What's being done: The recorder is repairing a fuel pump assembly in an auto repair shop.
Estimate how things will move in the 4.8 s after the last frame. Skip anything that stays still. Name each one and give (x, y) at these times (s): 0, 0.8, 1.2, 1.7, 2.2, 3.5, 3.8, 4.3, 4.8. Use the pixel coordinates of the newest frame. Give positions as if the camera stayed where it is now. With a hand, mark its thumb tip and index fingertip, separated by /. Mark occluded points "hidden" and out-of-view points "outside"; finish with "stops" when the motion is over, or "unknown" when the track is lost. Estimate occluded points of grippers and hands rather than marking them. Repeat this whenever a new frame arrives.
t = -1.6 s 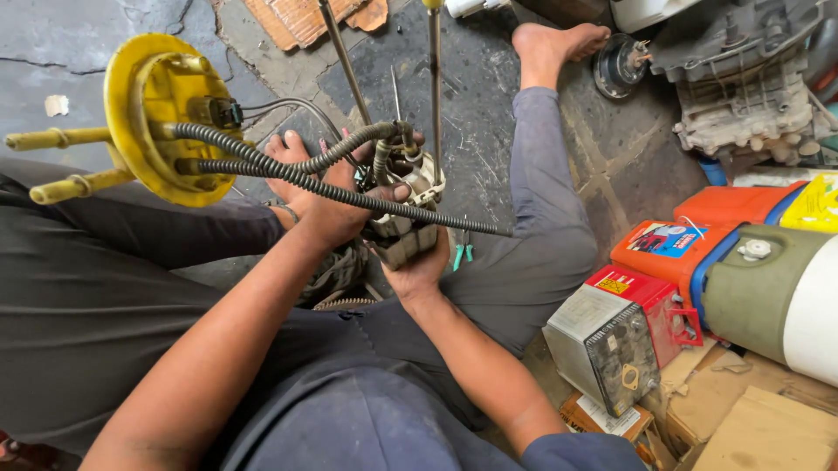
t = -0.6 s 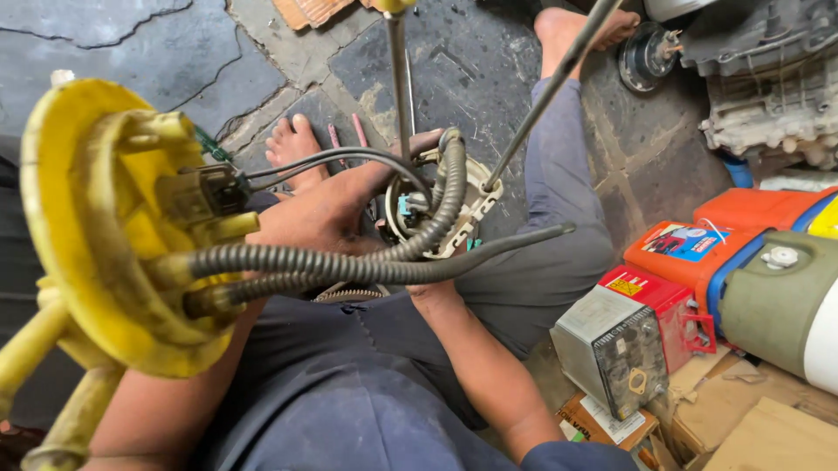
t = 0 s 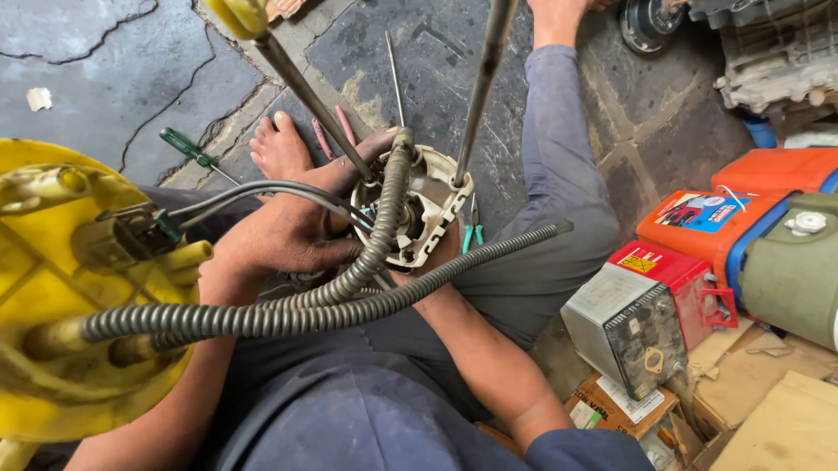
fuel pump assembly with yellow flange and hoses: (386, 216) (407, 162) (452, 104) (418, 147) (393, 143) (371, 155) (322, 186) (276, 211) (273, 186)
beige plastic pump housing cup: hidden (417, 236) (427, 230) (420, 230) (422, 228) (429, 226) (427, 211) (418, 220) (407, 224)
left hand: (368, 252)/(389, 140) (379, 241)/(401, 151) (419, 231)/(432, 156) (405, 239)/(390, 105) (405, 224)/(373, 95) (376, 239)/(340, 109) (289, 242)/(334, 99) (220, 252)/(334, 141) (194, 221)/(321, 130)
right hand: (442, 193)/(406, 173) (450, 201)/(408, 185) (450, 199)/(411, 189) (458, 194)/(418, 175) (463, 202)/(420, 180) (461, 199)/(424, 179) (461, 196)/(426, 186) (476, 195)/(439, 185) (465, 200)/(430, 189)

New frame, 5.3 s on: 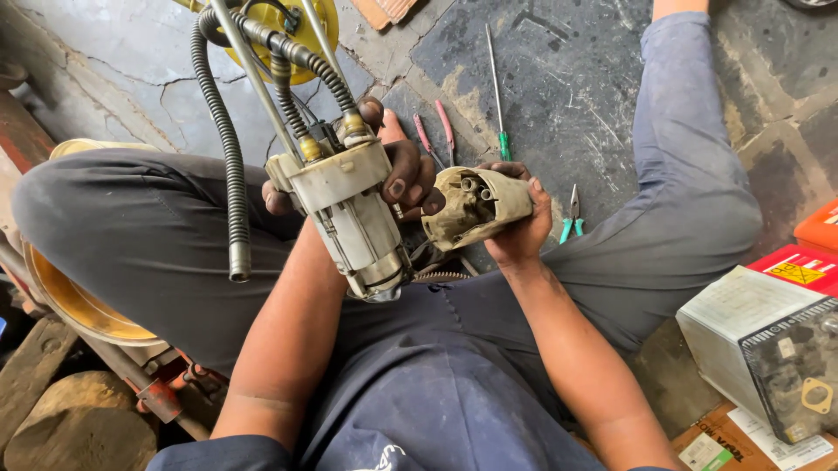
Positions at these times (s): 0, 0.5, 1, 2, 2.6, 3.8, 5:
fuel pump assembly with yellow flange and hoses: (327, 164) (333, 152) (349, 151) (394, 158) (402, 162) (427, 187) (409, 166)
beige plastic pump housing cup: (474, 207) (474, 204) (484, 206) (517, 215) (543, 229) (536, 223) (514, 202)
left hand: (271, 210)/(368, 108) (279, 200)/(381, 94) (316, 190)/(390, 96) (361, 223)/(426, 77) (357, 217)/(423, 84) (368, 188)/(381, 159) (412, 153)/(426, 95)
right hand: (536, 179)/(498, 168) (535, 178)/(497, 168) (545, 178)/(505, 167) (556, 186)/(514, 170) (572, 188)/(525, 169) (555, 184)/(510, 167) (542, 180)/(502, 157)

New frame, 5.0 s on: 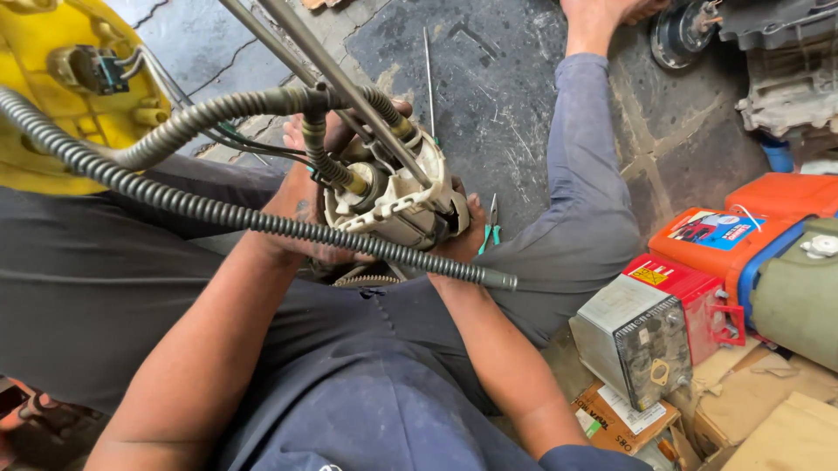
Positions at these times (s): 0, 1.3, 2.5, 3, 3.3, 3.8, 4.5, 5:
fuel pump assembly with yellow flange and hoses: (367, 177) (327, 122) (355, 95) (343, 69) (329, 53) (295, 29) (318, 16) outside
beige plastic pump housing cup: (452, 213) (476, 177) (445, 191) stops
screwdriver with thick dark green handle: (229, 132) (229, 132) (229, 132) (229, 132) (229, 132) (229, 132) (229, 132) (323, 89)
left hand: (378, 166)/(384, 105) (314, 195)/(360, 49) (356, 160)/(367, 33) (358, 116)/(321, 10) (351, 83)/(315, 7) (308, 39)/outside (357, 23)/outside outside
right hand: (476, 194)/(439, 169) (549, 164)/(512, 141) (453, 172)/(447, 167) (447, 158)/(451, 136) (420, 186)/(421, 160) (374, 215)/(372, 165) (322, 136)/(308, 107) (313, 100)/(305, 65)

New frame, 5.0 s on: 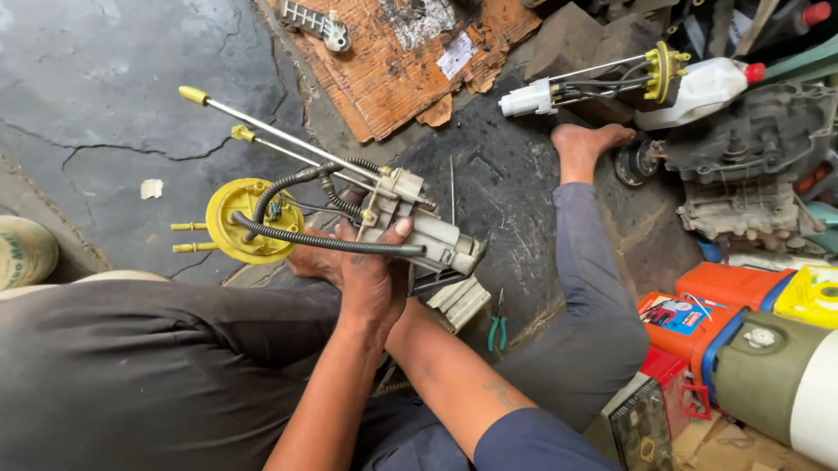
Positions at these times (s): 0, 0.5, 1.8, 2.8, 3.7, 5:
fuel pump assembly with yellow flange and hoses: (373, 203) (415, 226) (439, 261) (424, 261) (411, 253) (399, 240)
screwdriver with thick dark green handle: (387, 246) (493, 226) (560, 427) (561, 402) (524, 363) (521, 364)
left hand: (406, 225)/(376, 182) (437, 250)/(407, 198) (474, 268)/(468, 253) (432, 256)/(439, 244) (421, 247)/(420, 247) (407, 240)/(387, 248)
right hand: (347, 236)/(342, 205) (471, 239)/(472, 219) (560, 457)/(614, 430) (570, 438)/(609, 431) (533, 401)/(551, 404) (527, 394)/(551, 398)

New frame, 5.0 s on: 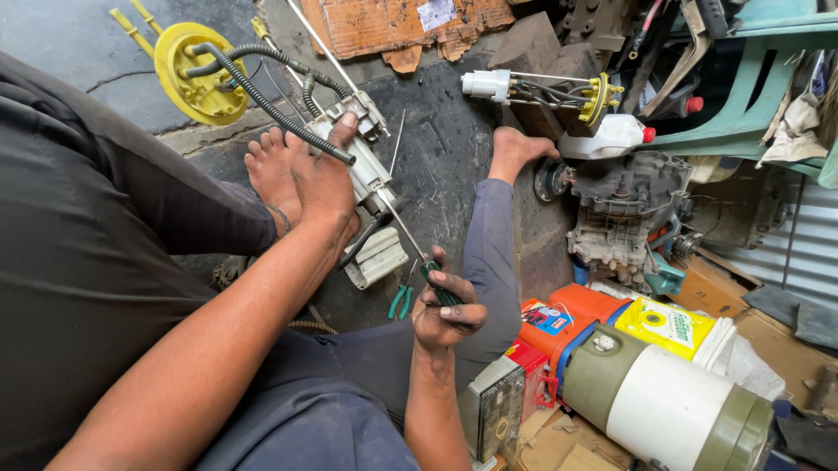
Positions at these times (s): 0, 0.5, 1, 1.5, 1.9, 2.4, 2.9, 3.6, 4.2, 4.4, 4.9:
fuel pump assembly with yellow flange and hoses: (338, 124) (342, 122) (335, 120) (340, 113) (343, 113) (337, 110) (388, 128) (354, 118) (372, 128) stops
screwdriver with thick dark green handle: (429, 267) (432, 265) (432, 262) (443, 257) (470, 245) (481, 230) (509, 279) (454, 270) (466, 298) (468, 297) (427, 292)
left hand: (347, 125)/(321, 132) (341, 132)/(317, 152) (347, 127)/(324, 150) (358, 117)/(350, 138) (373, 122)/(353, 124) (370, 113)/(356, 120) (394, 156)/(380, 99) (375, 149)/(377, 124) (383, 161)/(406, 154) (387, 168)/(409, 158) (389, 165)/(410, 160)
right hand: (428, 296)/(447, 305) (432, 291)/(450, 301) (431, 289)/(451, 300) (443, 283)/(466, 296) (482, 268)/(514, 271) (490, 250)/(528, 247) (522, 308)/(548, 315) (443, 294)/(463, 306) (460, 339)/(486, 336) (460, 342)/(487, 337) (409, 319)/(424, 334)

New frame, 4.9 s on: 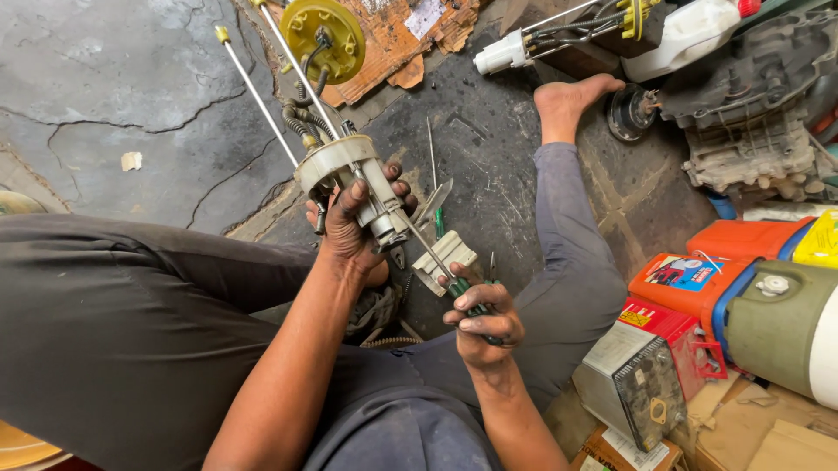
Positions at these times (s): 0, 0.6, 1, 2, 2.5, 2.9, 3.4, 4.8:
fuel pump assembly with yellow flange and hoses: (334, 161) (327, 163) (339, 166) (352, 157) (378, 145) (365, 151) (371, 157) (371, 162)
screwdriver with thick dark green handle: (454, 284) (452, 271) (492, 256) (536, 240) (517, 275) (502, 273) (480, 264) (470, 244)
left hand: (360, 187)/(389, 171) (353, 182)/(379, 171) (371, 185)/(383, 163) (384, 175)/(387, 159) (409, 190)/(341, 166) (397, 180)/(372, 167) (393, 181)/(367, 147) (396, 177)/(379, 160)
right hand: (446, 316)/(465, 325) (450, 309)/(466, 313) (510, 291)/(543, 264) (560, 247)/(590, 207) (546, 286)/(577, 252) (523, 305)/(567, 270) (489, 296)/(530, 278) (470, 283)/(508, 251)

